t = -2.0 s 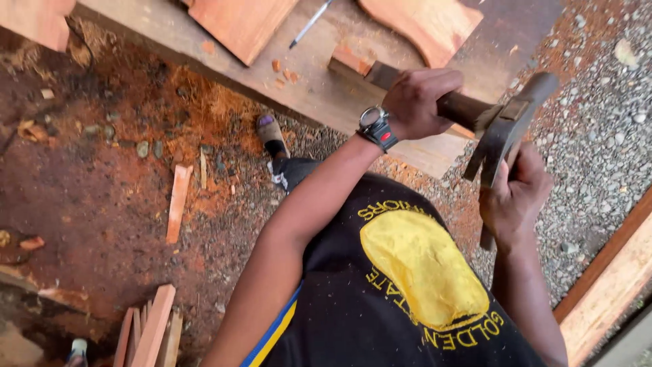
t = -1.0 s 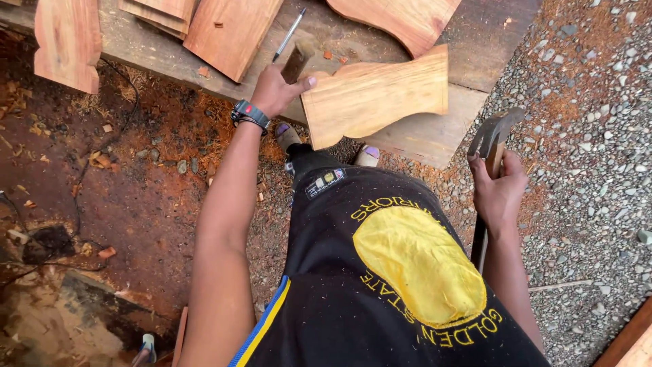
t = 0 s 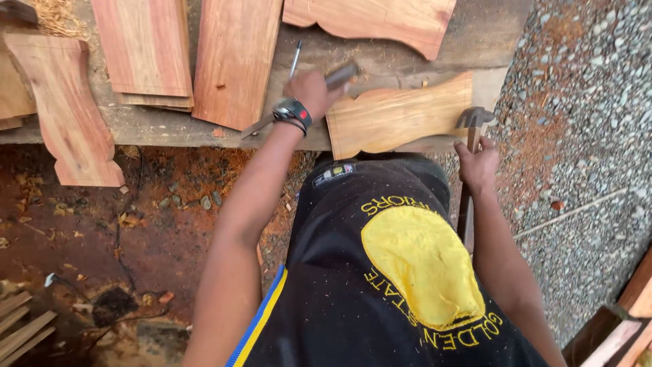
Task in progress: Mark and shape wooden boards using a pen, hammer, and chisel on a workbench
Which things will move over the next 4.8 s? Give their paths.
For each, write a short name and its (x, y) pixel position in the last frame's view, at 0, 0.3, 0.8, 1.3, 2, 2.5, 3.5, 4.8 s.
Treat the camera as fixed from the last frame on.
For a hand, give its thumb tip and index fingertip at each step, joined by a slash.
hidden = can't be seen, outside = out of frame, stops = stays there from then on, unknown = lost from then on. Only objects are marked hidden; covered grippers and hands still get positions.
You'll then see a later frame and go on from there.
claw hammer: (473, 143) (472, 144) (450, 133) (443, 135) (443, 133) (442, 133) (444, 133) (465, 42)
wood chisel: (304, 99) (324, 8) (352, 33) (376, 28) (355, 50) (359, 61) (368, 86) (366, 96)
left hand: (346, 86)/(325, 78) (358, 3)/outside (381, 5)/(363, 34) (399, 23)/(383, 18) (389, 38)/(374, 48) (387, 56)/(381, 60) (396, 77)/(385, 89) (398, 96)/(394, 102)
right hand: (457, 140)/(466, 139) (458, 144)/(468, 147) (442, 142)/(451, 145) (434, 144)/(443, 142) (435, 143)/(442, 139) (435, 143)/(442, 139) (437, 144)/(442, 142) (402, 28)/(397, 26)

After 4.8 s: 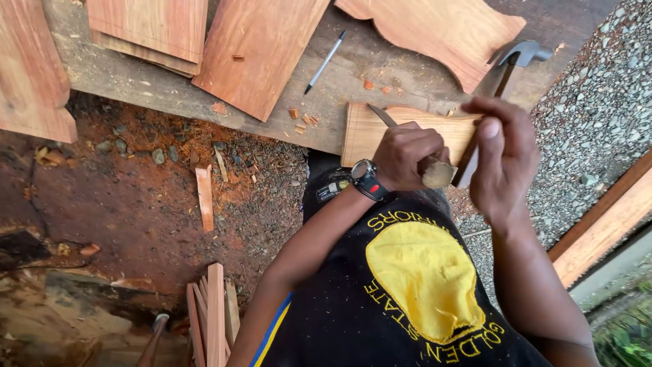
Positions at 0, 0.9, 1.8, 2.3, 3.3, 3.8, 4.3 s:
wood chisel: (410, 146) (391, 130) (393, 134) (393, 129) (446, 132) (462, 133) (444, 129)
yellowish curved-cut board: (420, 124) (420, 124) (420, 124) (420, 124) (407, 139) (408, 134) (412, 135)
left hand: (444, 157)/(437, 162) (451, 156)/(431, 155) (445, 149)/(429, 152) (448, 155)/(433, 152) (350, 150)/(336, 170) (353, 150)/(338, 174) (355, 152)/(345, 168)
right hand: (492, 118)/(474, 100) (421, 101)/(405, 81) (429, 97)/(414, 79) (431, 94)/(416, 76) (449, 140)/(445, 124) (474, 142)/(458, 127) (450, 131)/(441, 128)

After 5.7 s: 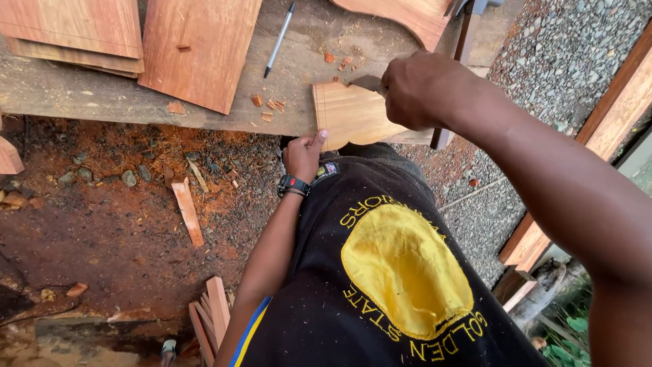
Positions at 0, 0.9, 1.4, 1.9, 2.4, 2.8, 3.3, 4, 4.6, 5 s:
wood chisel: (381, 85) (435, 99) (433, 99) (418, 93) (428, 95) (428, 94) (426, 98) (418, 92) (441, 78) (482, 102)
yellowish curved-cut board: (369, 112) (381, 116) (381, 114) (376, 113) (378, 117) (377, 116) (377, 117) (376, 120) (377, 116) (388, 115)
left hand: (326, 133)/(316, 156) (321, 133)/(305, 158) (321, 134)/(306, 159) (321, 135)/(309, 160) (322, 138)/(310, 162) (322, 137)/(306, 162) (322, 138)/(307, 163) (320, 137)/(304, 162) (321, 135)/(305, 160) (312, 130)/(303, 139)
right hand: (403, 94)/(403, 104) (445, 102)/(430, 95) (440, 99)/(427, 96) (422, 98)/(411, 95) (444, 96)/(426, 92) (445, 96)/(425, 93) (437, 98)/(423, 93) (421, 91)/(419, 107) (456, 88)/(452, 93) (454, 119)/(462, 124)

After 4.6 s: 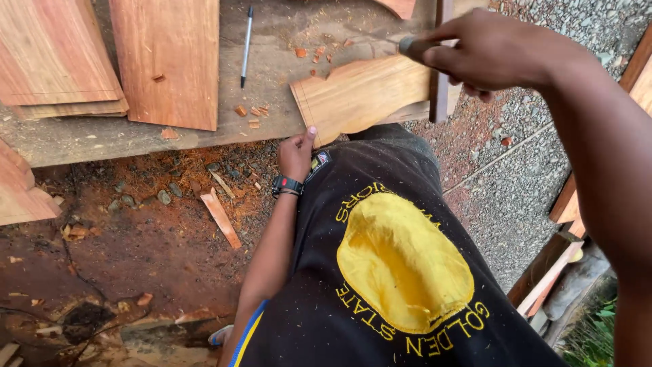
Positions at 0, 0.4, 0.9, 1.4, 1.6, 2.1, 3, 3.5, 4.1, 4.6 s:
wood chisel: (411, 47) (477, 57) (457, 61) (484, 33) (473, 35) (464, 35) (464, 38) (483, 44) (419, 114) (404, 119)
yellowish curved-cut board: (367, 96) (376, 94) (383, 92) (359, 110) (346, 121) (307, 115) (304, 136) (198, 169) outside outside
left hand: (314, 127)/(304, 154) (302, 125)/(296, 135) (379, 116)/(372, 64) (376, 132)/(367, 87) (366, 133)/(318, 107) (289, 128)/(271, 80) (329, 140)/(275, 116) (203, 174)/(163, 166) (14, 151)/outside outside
right hand: (426, 54)/(428, 60) (448, 82)/(459, 86) (436, 90)/(454, 84) (463, 72)/(478, 62) (454, 71)/(467, 62) (441, 67)/(456, 56) (440, 70)/(456, 59) (451, 61)/(473, 61) (405, 126)/(415, 131) (383, 129)/(394, 131)

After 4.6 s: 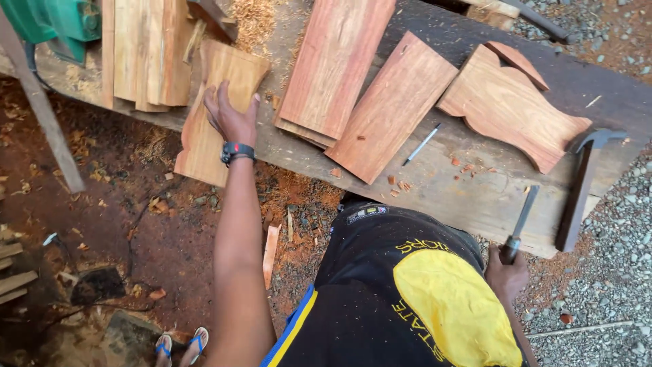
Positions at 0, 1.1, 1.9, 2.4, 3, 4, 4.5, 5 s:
claw hammer: (581, 187) (581, 187) (581, 187) (568, 180) (618, 209) (233, 79) (136, 47) (150, 59)
wood chisel: (513, 243) (280, 39) (281, 47) stops
rectangular reddish board: (336, 59) (336, 59) (335, 43) (414, 164) (501, 214) stops
left hand: (257, 96)/(231, 82) (288, 56)/(276, 42) (359, 74)/(325, 34) (413, 204)/(416, 164) (546, 241)/(547, 205) (241, 106)/(229, 105) (154, 68)/(149, 73) (245, 77)/(242, 56)
right hand: (491, 242)/(498, 248) (458, 195)/(466, 196) (526, 204)/(536, 206) (547, 222)/(564, 218) (588, 248)/(587, 249) (506, 219)/(508, 218) (503, 232)/(507, 236) (526, 189)/(545, 186)

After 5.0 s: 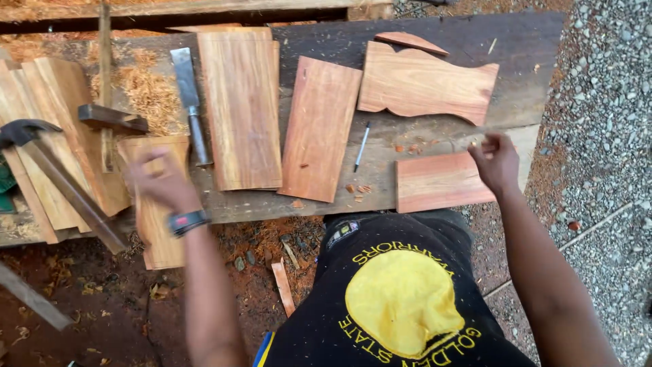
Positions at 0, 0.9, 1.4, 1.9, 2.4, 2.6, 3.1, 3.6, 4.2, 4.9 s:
pinkish curved-cut board: (426, 86) (459, 91) (505, 140) (482, 184) (464, 180) (461, 177) (461, 179) (461, 174) (458, 182) (457, 190)
rectangular reddish board: (450, 180) (450, 180) (450, 180) (450, 180) (450, 180) (480, 201) (482, 204) (477, 199) stops
left hand: (164, 162)/(151, 146) (385, 85)/(371, 89) (421, 163)/(409, 157) (413, 216)/(405, 206) (402, 212)/(395, 197) (403, 212)/(393, 196) (406, 212)/(399, 199) (398, 206)/(395, 198) (395, 209)/(396, 201) (397, 210)/(400, 203)
right hand: (470, 147)/(486, 136) (523, 95)/(525, 106) (573, 149)/(575, 146) (537, 190)/(541, 179) (515, 194)/(520, 176) (510, 203)/(515, 186) (508, 198)/(513, 190) (510, 197)/(511, 192) (513, 197)/(513, 195) (511, 200)/(508, 198)

